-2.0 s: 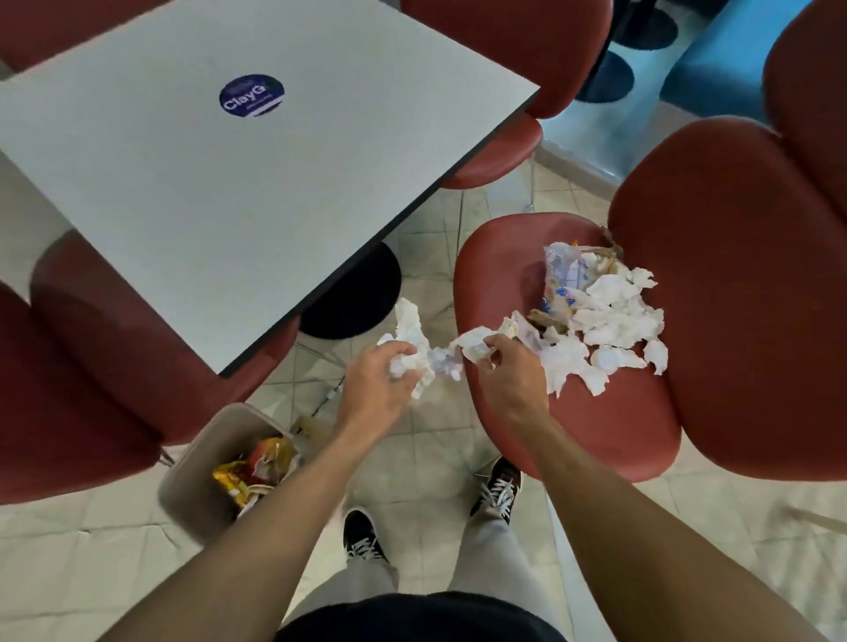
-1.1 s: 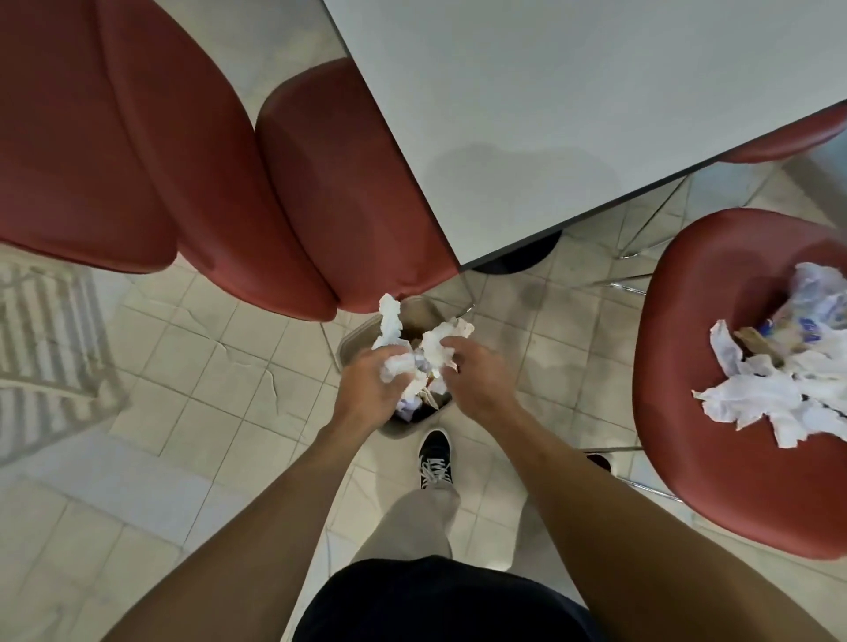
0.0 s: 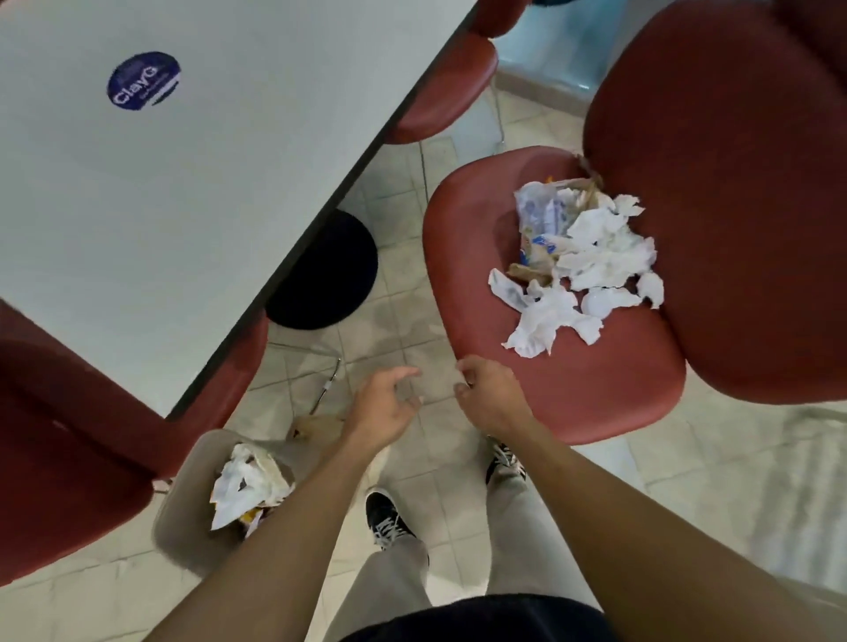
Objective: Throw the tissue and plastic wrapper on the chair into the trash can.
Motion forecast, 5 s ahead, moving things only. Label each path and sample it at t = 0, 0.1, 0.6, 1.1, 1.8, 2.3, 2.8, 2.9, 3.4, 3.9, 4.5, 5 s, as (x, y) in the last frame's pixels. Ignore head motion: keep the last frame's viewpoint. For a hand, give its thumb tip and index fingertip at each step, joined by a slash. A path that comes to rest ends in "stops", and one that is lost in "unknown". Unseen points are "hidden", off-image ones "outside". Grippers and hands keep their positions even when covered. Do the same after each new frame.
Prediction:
large torn white tissue: (536, 322) (536, 322) (544, 320) (529, 343) (519, 335) (430, 347) (297, 432) (276, 450) (239, 502) (212, 508) stops
crumpled white tissue: (600, 304) (600, 304) (593, 308) (564, 337) (553, 324) (473, 332) (342, 395) (319, 413) (254, 469) (258, 479) (258, 479) hidden
left hand: (424, 396)/(425, 368) (458, 384)/(463, 355) (545, 323)/(561, 289) (534, 326)/(546, 320) (519, 323)/(532, 311) (412, 358)/(423, 340) (251, 474)/(258, 454) (222, 496)/(226, 475) (189, 560)/(180, 530) (230, 523)/(222, 490) (398, 412)/(394, 380) (537, 331)/(534, 305)
right hand: (460, 386)/(456, 367) (500, 371)/(494, 363) (599, 324)/(605, 292) (583, 327)/(575, 312) (579, 325)/(576, 305) (487, 351)/(485, 325) (324, 436)/(330, 397) (290, 456)/(296, 413) (190, 531)/(191, 465) (263, 484)/(255, 436) (449, 400)/(450, 359) (597, 346)/(599, 313)

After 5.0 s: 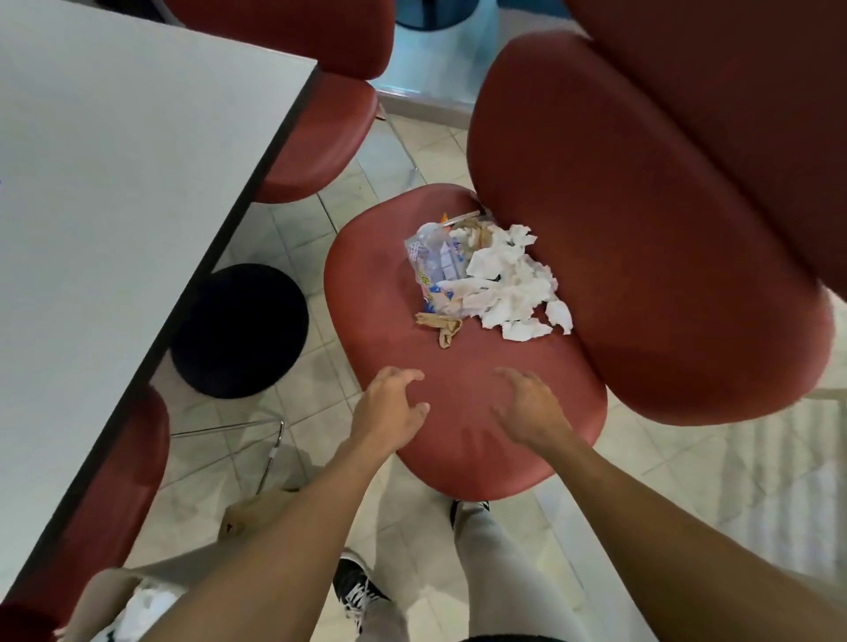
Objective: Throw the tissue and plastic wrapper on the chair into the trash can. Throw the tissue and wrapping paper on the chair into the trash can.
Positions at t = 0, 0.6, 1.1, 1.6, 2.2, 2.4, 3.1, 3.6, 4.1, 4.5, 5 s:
crumpled brown paper: (441, 326) (451, 325) (456, 350) (425, 378) (227, 542) (162, 615) outside hidden hidden hidden hidden
small white tissue wad: (537, 326) (533, 326) (518, 342) (466, 366) (282, 494) (211, 560) (117, 641) hidden hidden hidden hidden
long white tissue strip: (458, 289) (458, 289) (458, 289) (458, 289) (458, 289) (458, 289) (458, 289) (458, 289) (458, 289) (458, 289) (477, 285)
left hand: (428, 403)/(423, 373) (462, 340)/(464, 304) (456, 344)/(464, 340) (429, 378)/(432, 374) (194, 569)/(199, 557) outside/(119, 641) outside (175, 575)/(179, 550) (364, 392)/(362, 369) (467, 300)/(465, 285) (477, 288)/(490, 278)
right hand: (493, 406)/(494, 367) (531, 333)/(539, 309) (530, 340)/(528, 331) (478, 370)/(476, 359) (283, 518)/(285, 504) (201, 587)/(207, 567) outside/(101, 636) (233, 532)/(245, 490) (436, 378)/(443, 352) (515, 311)/(523, 288) (524, 307)/(523, 295)

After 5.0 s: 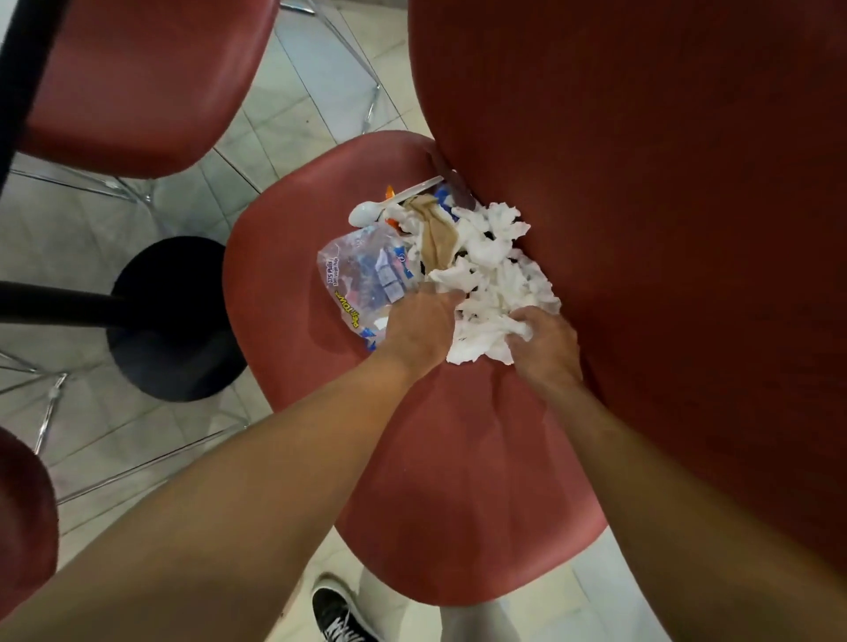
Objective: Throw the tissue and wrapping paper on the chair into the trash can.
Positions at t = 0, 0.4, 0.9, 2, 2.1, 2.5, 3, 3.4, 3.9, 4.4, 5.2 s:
long white tissue strip: (437, 307) (458, 323) (363, 445) outside outside outside hidden hidden hidden hidden hidden
ragged white tissue: (486, 339) (492, 351) (431, 463) outside outside outside hidden hidden hidden hidden hidden
small flat white tissue: (458, 275) (458, 275) (458, 275) (458, 275) (458, 275) (458, 275) (458, 275) (458, 275) (458, 275) (451, 288) (455, 322)
left hand: (435, 314)/(458, 292) (427, 326)/(446, 313) (324, 453)/(343, 434) outside outside outside outside outside (293, 530)/(297, 502) (447, 333)/(463, 312) (427, 327)/(441, 317)
right hand: (508, 336)/(508, 313) (525, 359)/(526, 335) (461, 483)/(462, 442) outside outside outside outside outside (418, 526)/(445, 459) (497, 372)/(513, 333) (495, 361)/(494, 348)

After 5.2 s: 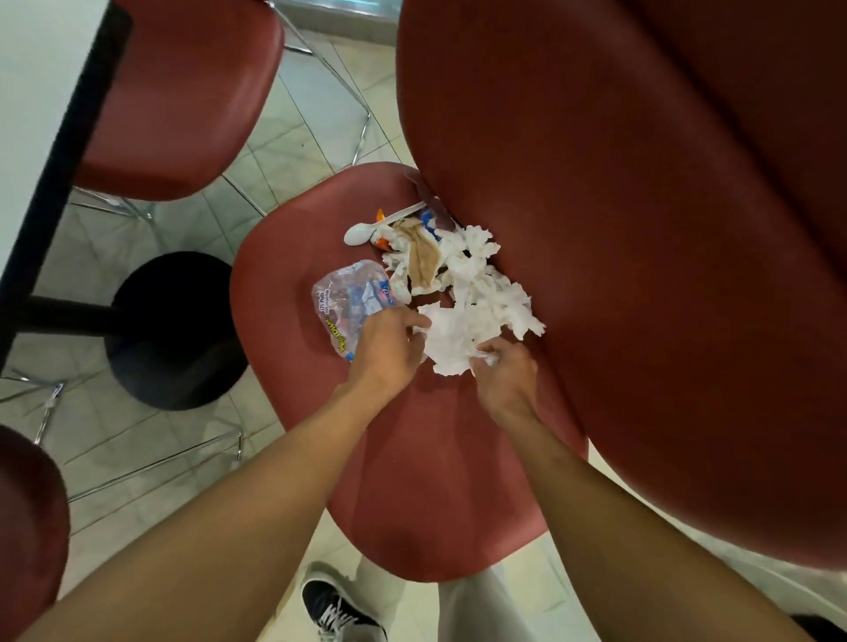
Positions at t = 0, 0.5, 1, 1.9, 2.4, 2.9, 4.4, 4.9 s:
small flat white tissue: (438, 328) (358, 429) (125, 625) outside outside hidden hidden hidden
ragged white tissue: (464, 344) (427, 430) (173, 625) outside outside hidden hidden hidden
small white tissue scrap: hidden hidden (462, 354) (462, 354) (462, 354) (462, 354) (462, 354) (473, 324)
left hand: (414, 330)/(425, 322) (309, 460)/(325, 444) outside outside outside outside (453, 374)/(468, 342) (465, 350)/(475, 334)
right hand: (472, 360)/(471, 350) (443, 452)/(443, 435) outside/(192, 627) outside outside outside (498, 379)/(502, 340) (499, 356)/(495, 341)

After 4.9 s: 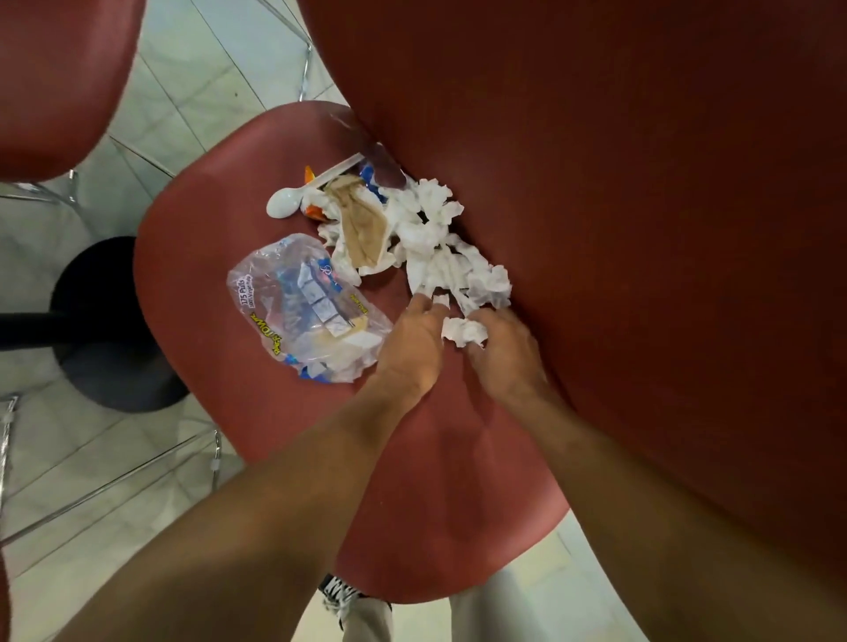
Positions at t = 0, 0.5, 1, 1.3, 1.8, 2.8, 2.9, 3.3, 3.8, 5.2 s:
small white tissue scrap: (439, 304) (396, 384) (186, 587) outside outside outside outside hidden hidden hidden
small crumpled white tissue: (464, 331) (467, 364) (321, 529) outside outside outside outside hidden hidden hidden
twisted off-white tissue: (429, 274) (429, 274) (429, 274) (429, 274) (429, 274) (429, 274) (429, 274) (429, 274) (429, 274) (440, 343)
torn white tissue strip: hidden (487, 301) (487, 301) (487, 301) (487, 301) (487, 301) (487, 301) (487, 301) (487, 301) (476, 331)
left hand: (432, 337)/(443, 316) (390, 395)/(401, 366) (209, 584)/(189, 580) outside outside outside outside outside (162, 614)/(160, 573) (415, 344)/(436, 318)
right hand: (474, 341)/(468, 322) (488, 390)/(479, 359) (343, 563)/(339, 540) outside outside outside outside outside (266, 550)/(274, 473) (501, 358)/(489, 339)

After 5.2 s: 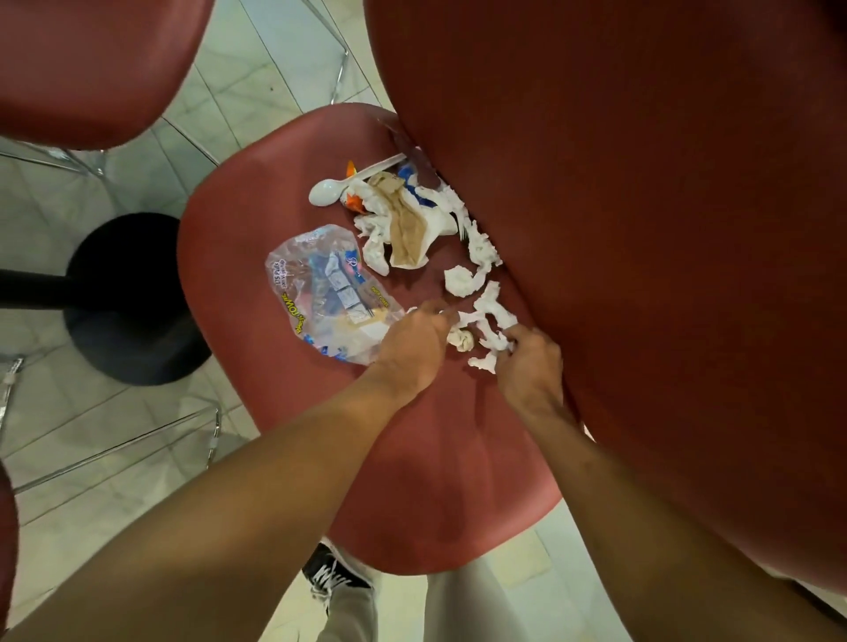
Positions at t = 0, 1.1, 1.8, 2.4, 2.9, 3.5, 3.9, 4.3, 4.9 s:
twisted off-white tissue: (457, 334) outside outside outside outside hidden hidden hidden hidden
torn white tissue strip: (491, 326) outside outside outside outside hidden hidden hidden hidden
left hand: (436, 331)/(456, 310) outside outside outside outside outside outside outside (249, 488)/(251, 433)
right hand: (513, 351)/(502, 334) outside outside outside outside outside outside outside (405, 497)/(430, 420)

